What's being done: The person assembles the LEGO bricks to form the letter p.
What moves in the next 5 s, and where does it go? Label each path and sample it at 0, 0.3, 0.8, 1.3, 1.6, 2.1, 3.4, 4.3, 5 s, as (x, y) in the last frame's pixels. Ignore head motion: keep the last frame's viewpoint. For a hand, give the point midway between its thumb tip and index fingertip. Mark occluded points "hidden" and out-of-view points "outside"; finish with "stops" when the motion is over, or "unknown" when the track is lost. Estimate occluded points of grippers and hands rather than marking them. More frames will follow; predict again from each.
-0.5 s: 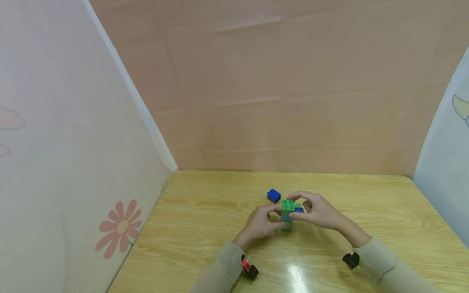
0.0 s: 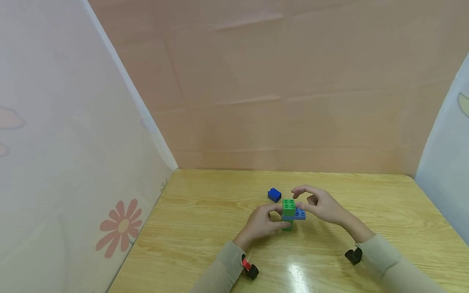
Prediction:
dark blue square LEGO brick: (274, 195) (274, 195) (274, 195) (274, 195) (274, 195) (276, 194) (276, 194) (280, 192) (289, 189)
right hand: (300, 200) (300, 191) (294, 186) (289, 186) (284, 189) (279, 193) (276, 195) (283, 191) (292, 190)

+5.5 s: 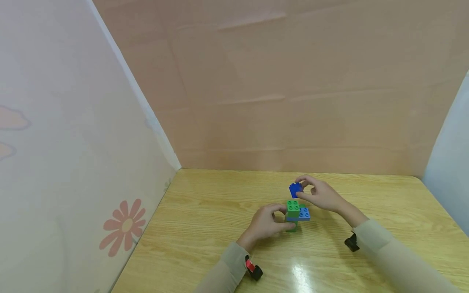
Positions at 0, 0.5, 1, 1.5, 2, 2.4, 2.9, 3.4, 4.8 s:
dark blue square LEGO brick: (296, 190) (301, 192) (307, 197) (308, 203) (308, 207) stops
right hand: (300, 191) (306, 193) (314, 198) (316, 205) (318, 211) (318, 212) (318, 213) (318, 213) (314, 204)

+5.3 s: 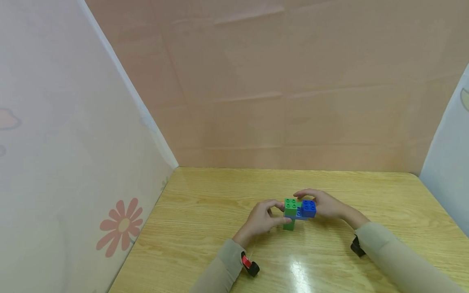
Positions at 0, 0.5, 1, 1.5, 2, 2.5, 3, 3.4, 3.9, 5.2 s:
long green LEGO brick: (300, 204) (299, 205) (300, 205) (300, 205) (300, 203) (300, 192) (302, 188) (303, 186) (299, 194) (297, 200)
right hand: (304, 206) (302, 209) (304, 208) (305, 209) (307, 207) (308, 197) (311, 193) (313, 191) (310, 201) (304, 204)

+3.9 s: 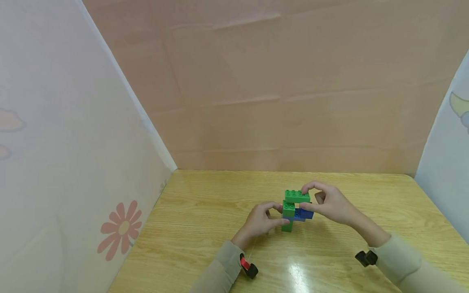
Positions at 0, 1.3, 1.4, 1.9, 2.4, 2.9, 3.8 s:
dark blue square LEGO brick: (306, 212) (308, 210) (309, 210) (309, 209) (310, 208) (308, 209) (295, 198)
long green LEGO brick: (297, 196) (295, 202) (295, 202) (295, 203) (297, 203) (295, 202) (285, 189)
right hand: (307, 203) (302, 206) (302, 206) (302, 207) (305, 206) (315, 210) (301, 198)

